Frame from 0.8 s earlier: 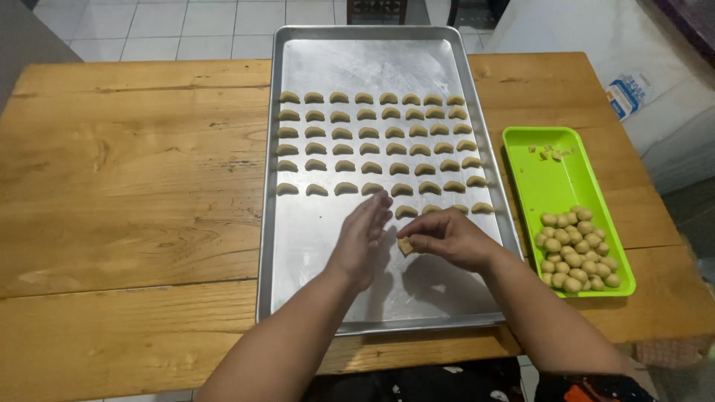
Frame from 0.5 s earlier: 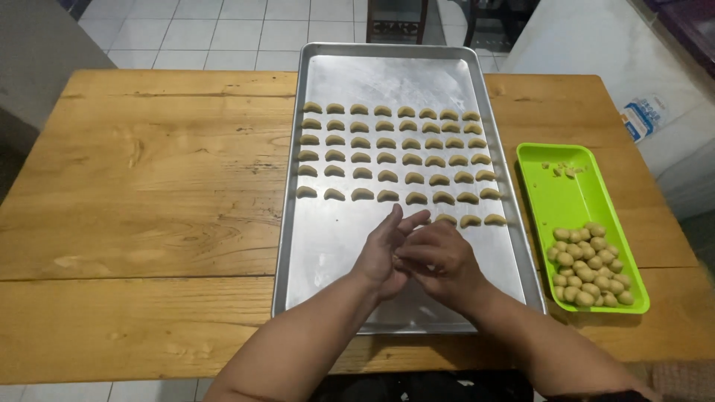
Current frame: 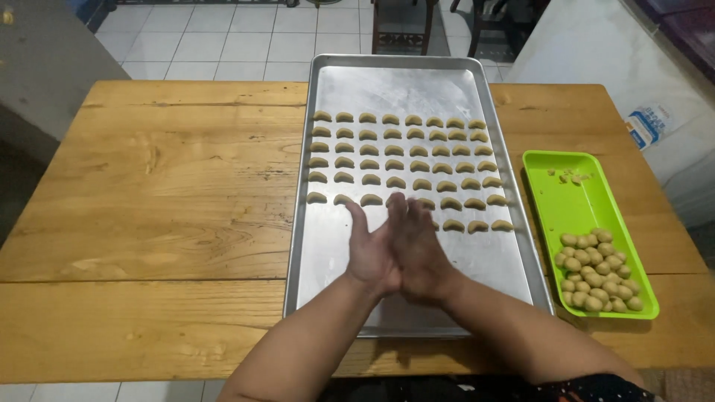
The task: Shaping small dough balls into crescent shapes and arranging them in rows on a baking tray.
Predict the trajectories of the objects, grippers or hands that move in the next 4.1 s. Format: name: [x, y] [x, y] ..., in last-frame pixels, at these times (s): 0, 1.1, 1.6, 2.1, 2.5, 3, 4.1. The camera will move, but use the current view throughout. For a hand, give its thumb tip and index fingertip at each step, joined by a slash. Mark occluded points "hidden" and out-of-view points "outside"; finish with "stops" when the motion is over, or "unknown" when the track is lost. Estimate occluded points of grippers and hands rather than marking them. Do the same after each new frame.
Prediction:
left hand: [339, 202]/[401, 207] [362, 200]/[429, 190] [378, 282]/[413, 186] [356, 209]/[434, 208] [359, 207]/[423, 201] [366, 214]/[435, 194] [362, 207]/[439, 202]
right hand: [379, 267]/[386, 212] [396, 250]/[422, 179] [383, 288]/[405, 198] [485, 205]/[431, 160] [379, 327]/[380, 227] [399, 277]/[431, 185] [376, 315]/[406, 217]

